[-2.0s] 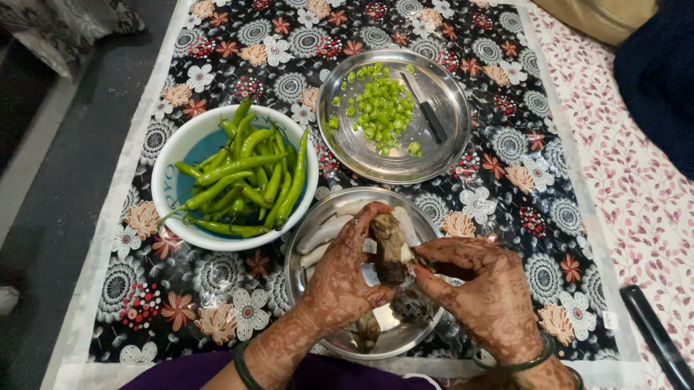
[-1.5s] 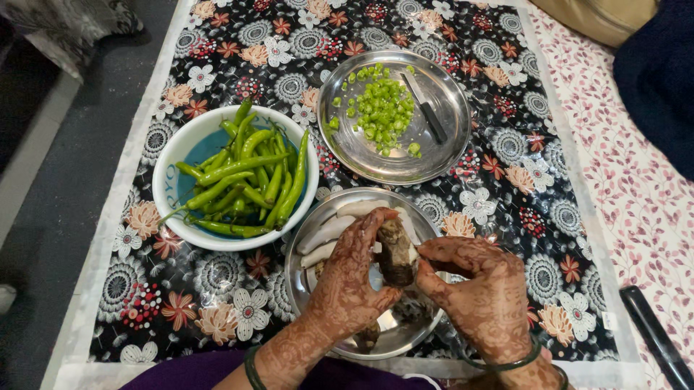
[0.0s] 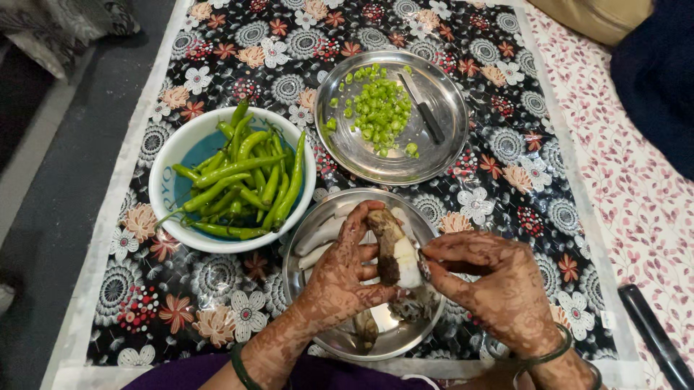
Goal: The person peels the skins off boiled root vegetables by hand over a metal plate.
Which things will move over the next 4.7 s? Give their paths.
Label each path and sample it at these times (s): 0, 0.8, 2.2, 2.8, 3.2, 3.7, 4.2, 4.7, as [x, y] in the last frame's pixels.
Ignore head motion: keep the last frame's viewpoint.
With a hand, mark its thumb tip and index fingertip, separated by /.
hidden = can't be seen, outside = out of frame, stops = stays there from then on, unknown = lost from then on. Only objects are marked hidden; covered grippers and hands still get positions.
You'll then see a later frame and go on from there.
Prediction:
left hand: [401, 296]/[380, 204] [396, 290]/[373, 195] [404, 290]/[383, 209] [395, 280]/[381, 200] [394, 280]/[382, 206] [391, 277]/[385, 205] [389, 285]/[387, 203] [398, 290]/[388, 204]
right hand: [431, 273]/[429, 253] [440, 271]/[433, 248] [422, 272]/[418, 252] [445, 255]/[444, 234] [426, 277]/[423, 253] [429, 271]/[429, 249] [432, 269]/[426, 249] [429, 273]/[426, 255]

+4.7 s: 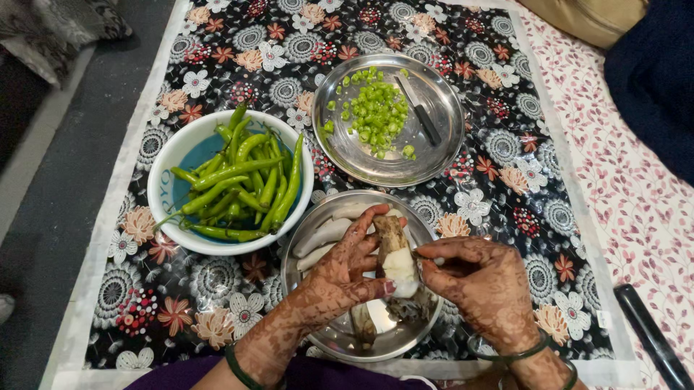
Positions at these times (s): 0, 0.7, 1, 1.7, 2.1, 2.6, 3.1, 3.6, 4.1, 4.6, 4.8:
boiled taro root: [396, 257] [350, 226] [344, 228] [345, 253] [364, 245] [373, 253] [378, 259] [366, 244] hidden hidden hidden
left hand: [396, 291]/[385, 206] [326, 221]/[335, 183] [309, 218]/[339, 186] [335, 215]/[358, 212] [348, 229]/[364, 220] [354, 236]/[364, 215] [357, 243]/[363, 215] [349, 236]/[345, 212] unknown
right hand: [426, 274]/[424, 256] [411, 288]/[406, 273] [435, 288]/[415, 253] [422, 267]/[419, 258] [401, 274]/[402, 254] [399, 276]/[400, 259] [408, 273]/[406, 260] [411, 267]/[403, 252] [398, 274]/[404, 254] [410, 267]/[408, 251] [422, 269]/[417, 251]

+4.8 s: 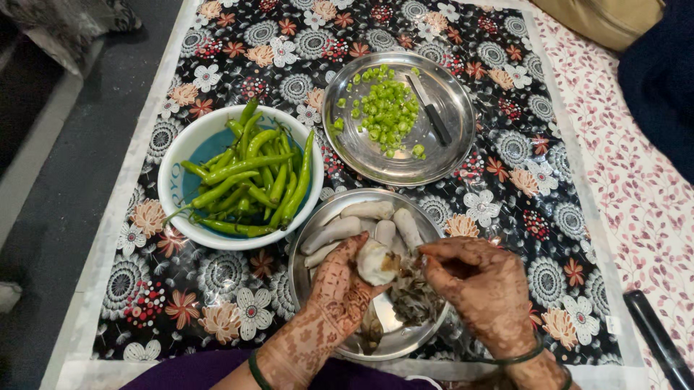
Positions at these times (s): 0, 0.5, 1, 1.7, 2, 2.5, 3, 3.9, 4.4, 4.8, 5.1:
right hand: [431, 269]/[426, 251] [393, 282]/[395, 264] [405, 286]/[401, 262] [396, 288]/[388, 271] [387, 291]/[387, 274] [415, 259]/[414, 248] [391, 278]/[388, 261] [420, 258]/[420, 246] [392, 277]/[392, 264] [390, 277]/[391, 265] [408, 270]/[411, 256]

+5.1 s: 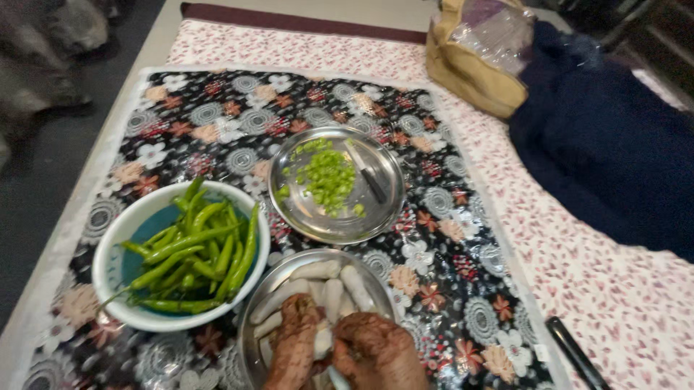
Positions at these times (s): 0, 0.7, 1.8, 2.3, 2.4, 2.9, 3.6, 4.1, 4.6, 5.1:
left hand: [311, 297]/[319, 291] [309, 315]/[315, 300] [301, 309]/[304, 290] [302, 309]/[318, 301] [304, 311]/[318, 300] [309, 315]/[320, 303] [306, 313]/[317, 302] [307, 314]/[319, 304] [310, 316]/[330, 313] [317, 318]/[320, 315]
right hand: [339, 347]/[340, 332] [342, 347]/[340, 331] [348, 343]/[345, 328] [346, 341]/[344, 327] [337, 351]/[339, 328] [341, 349]/[342, 333] [340, 350]/[343, 336] [345, 355]/[345, 336] [374, 316]/[374, 305] [337, 348]/[341, 331]

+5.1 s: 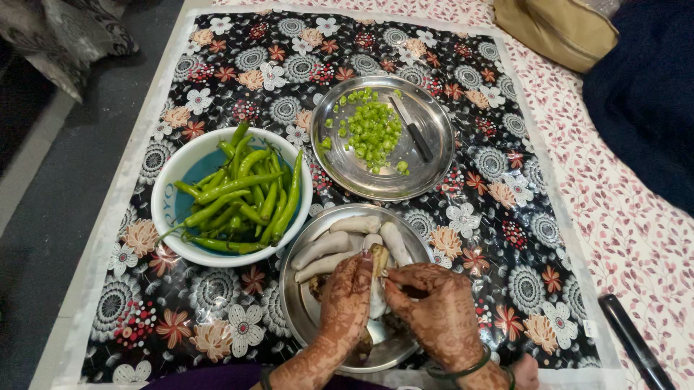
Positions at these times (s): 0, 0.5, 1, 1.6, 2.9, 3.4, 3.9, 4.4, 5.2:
boiled taro root: [376, 282] [381, 283] [381, 278] [383, 262] [378, 282] [390, 271] [380, 276] stops
left hand: [367, 260]/[369, 258] [374, 260]/[378, 261] [385, 273]/[393, 271] [389, 286]/[393, 272] [384, 284]/[386, 263] [381, 277]/[387, 266] [380, 275]/[387, 269] [380, 275]/[387, 271] [374, 268]/[382, 267]
right hand: [387, 288]/[391, 273] [390, 288]/[395, 278] [418, 270]/[420, 257] [437, 257]/[437, 247] [404, 286]/[401, 273] [423, 258]/[424, 246] [401, 289]/[395, 275] [431, 257]/[430, 244] [424, 270]/[422, 252]

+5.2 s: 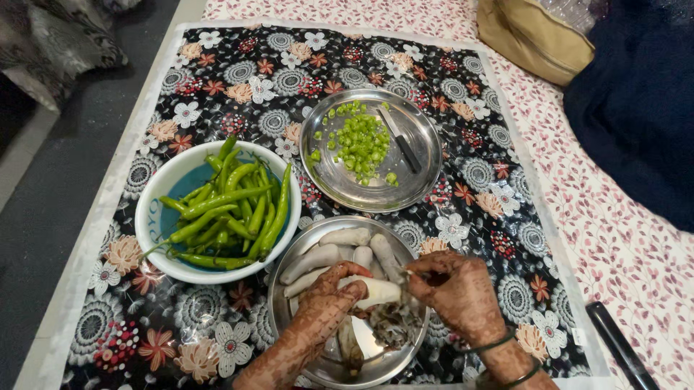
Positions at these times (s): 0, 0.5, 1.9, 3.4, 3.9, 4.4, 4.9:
boiled taro root: [372, 291] [366, 277] [377, 287] [378, 289] [377, 298] [377, 292] [374, 300]
left hand: [363, 284]/[370, 282] [342, 266]/[351, 266] [384, 302]/[378, 272] [388, 310]/[385, 275] [386, 315]/[385, 280] stops
right hand: [412, 284]/[410, 267] [441, 259]/[440, 249] [408, 284]/[409, 270] [418, 282]/[412, 267] [411, 306]/[404, 285] [409, 289]/[406, 277] [410, 303]/[399, 290]

